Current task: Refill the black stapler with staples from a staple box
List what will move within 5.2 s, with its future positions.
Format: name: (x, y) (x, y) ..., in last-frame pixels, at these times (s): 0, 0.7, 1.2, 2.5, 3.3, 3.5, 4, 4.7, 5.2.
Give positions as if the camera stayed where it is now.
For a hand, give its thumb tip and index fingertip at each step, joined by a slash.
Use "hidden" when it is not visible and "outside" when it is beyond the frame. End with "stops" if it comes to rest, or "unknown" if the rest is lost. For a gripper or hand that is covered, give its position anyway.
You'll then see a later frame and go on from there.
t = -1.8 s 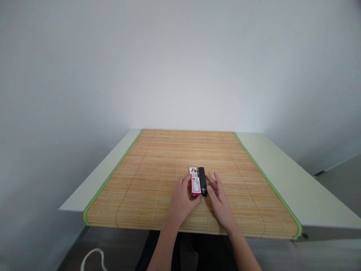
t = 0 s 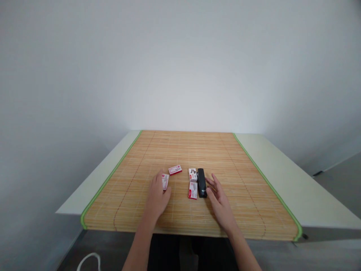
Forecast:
red and white staple box with sliding tray: (193, 190) (193, 190) (197, 193) (202, 195) (202, 195) (202, 195) (198, 200) (199, 201) (204, 204)
red-bordered staple box: (165, 181) (162, 188) (159, 193) stops
small white box with picture: (193, 174) (191, 169) (185, 164) stops
left hand: (168, 186)/(165, 171) (192, 173)/(193, 164) (194, 190)/(197, 185) (198, 199)/(195, 184) (206, 209)/(194, 192) (207, 212)/(197, 197) (194, 207)/(197, 193) (193, 209)/(193, 197) (190, 208)/(189, 198)
right hand: (210, 189)/(214, 175) (208, 190)/(212, 175) (201, 183)/(203, 176) (213, 173)/(211, 167) (229, 189)/(226, 179) (213, 204)/(209, 201) (208, 207)/(206, 196) (207, 207)/(205, 195) (215, 208)/(213, 199)

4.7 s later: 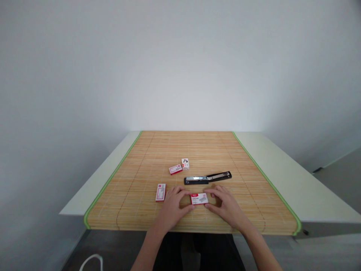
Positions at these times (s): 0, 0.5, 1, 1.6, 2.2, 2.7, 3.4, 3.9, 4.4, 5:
left hand: (194, 207)/(193, 195) (191, 206)/(190, 197) (193, 201)/(192, 185) (197, 204)/(192, 183) (192, 208)/(193, 194) (190, 207)/(192, 197) (190, 208)/(192, 197) (187, 208)/(189, 198) (191, 208)/(192, 198) (192, 200)/(191, 184)
right hand: (208, 204)/(206, 193) (216, 205)/(213, 196) (205, 193)/(203, 181) (194, 182)/(193, 179) (194, 189)/(193, 189) (195, 201)/(195, 203) (195, 201)/(194, 202) (217, 206)/(212, 195) (209, 206)/(204, 199) (230, 182)/(229, 169)

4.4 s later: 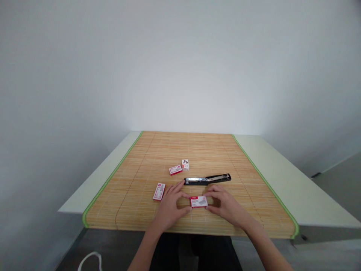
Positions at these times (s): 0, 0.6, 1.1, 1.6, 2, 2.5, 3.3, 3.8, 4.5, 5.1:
black stapler: (207, 180) (207, 180) (204, 179) (194, 179) (205, 177) (206, 179) (206, 179) (205, 179) (177, 180) (160, 177)
red and white staple box with sliding tray: (199, 202) (199, 200) (199, 200) (199, 200) (196, 199) (189, 193) (185, 179) (168, 187) (156, 176) (155, 177)
red-bordered staple box: (175, 169) (175, 169) (175, 169) (175, 169) (175, 169) (175, 169) (162, 175) (154, 178) (140, 172) hidden
small white box with picture: (185, 164) (185, 164) (185, 164) (185, 164) (185, 164) (185, 164) (182, 164) (169, 171) (155, 163) (156, 164)
left hand: (190, 209)/(191, 198) (192, 201)/(191, 185) (198, 209)/(192, 184) (198, 209)/(193, 184) (193, 207)/(191, 198) (193, 206)/(191, 185) (191, 184)/(190, 172) (172, 187)/(175, 180) (159, 174)/(160, 164) (154, 172)/(155, 164)
right hand: (208, 207)/(203, 200) (230, 184)/(229, 171) (218, 175)/(215, 169) (192, 181)/(190, 175) (208, 182)/(205, 175) (210, 195)/(212, 180) (203, 185)/(210, 171) (202, 186)/(207, 172) (173, 193)/(181, 175) (156, 190)/(163, 173)

